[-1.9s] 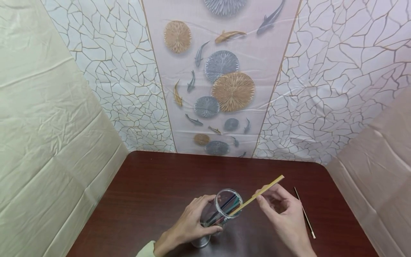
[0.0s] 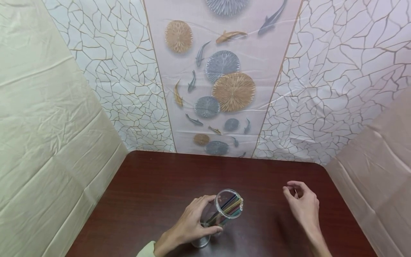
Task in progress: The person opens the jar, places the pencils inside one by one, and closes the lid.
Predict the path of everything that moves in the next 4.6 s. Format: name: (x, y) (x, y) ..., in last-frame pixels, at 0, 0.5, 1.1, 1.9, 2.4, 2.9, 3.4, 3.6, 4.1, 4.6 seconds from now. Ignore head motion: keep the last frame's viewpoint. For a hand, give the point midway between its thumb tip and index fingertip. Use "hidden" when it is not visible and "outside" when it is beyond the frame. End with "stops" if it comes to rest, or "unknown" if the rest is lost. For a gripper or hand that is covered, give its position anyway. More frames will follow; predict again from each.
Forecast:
black pencil: (297, 195) (297, 195) (297, 195) (304, 208) (304, 209) (304, 209) (305, 207) (303, 200) (292, 187) (288, 181)
right hand: (288, 184) (296, 193) (298, 201) (303, 201) (305, 202) (303, 203) (305, 194) (303, 188) (299, 179) (300, 177)

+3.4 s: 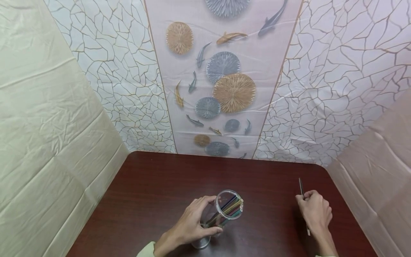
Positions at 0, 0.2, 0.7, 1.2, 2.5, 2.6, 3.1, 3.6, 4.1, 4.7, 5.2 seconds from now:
black pencil: (304, 207) (302, 200) (291, 187) (288, 180) (248, 200) (238, 206) (226, 209) (225, 208) (229, 208) hidden hidden
right hand: (305, 195) (304, 189) (300, 180) (301, 178) (254, 194) (252, 195) (249, 195) (245, 198) (243, 196) (230, 211) (228, 211)

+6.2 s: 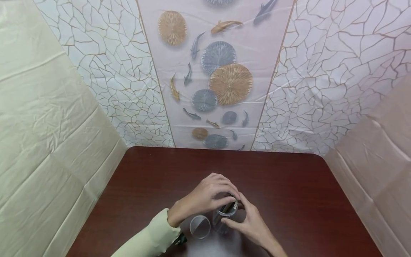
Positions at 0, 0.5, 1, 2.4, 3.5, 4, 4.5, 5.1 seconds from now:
left hand: (240, 198) (239, 196) (238, 197) (232, 186) (228, 190) (225, 188) (225, 193) (210, 183)

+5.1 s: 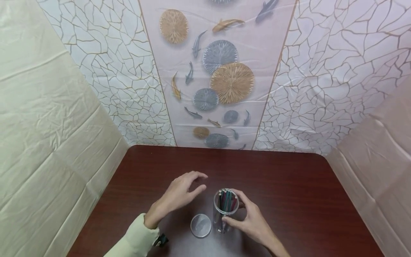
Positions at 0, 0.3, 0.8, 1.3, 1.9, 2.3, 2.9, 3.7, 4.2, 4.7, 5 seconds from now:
clear round lid: (200, 225) (200, 225) (202, 225) (196, 201) (213, 191) (225, 199) stops
left hand: (211, 182) (211, 206) (209, 224) (205, 197) (223, 186) (235, 195) (236, 199) stops

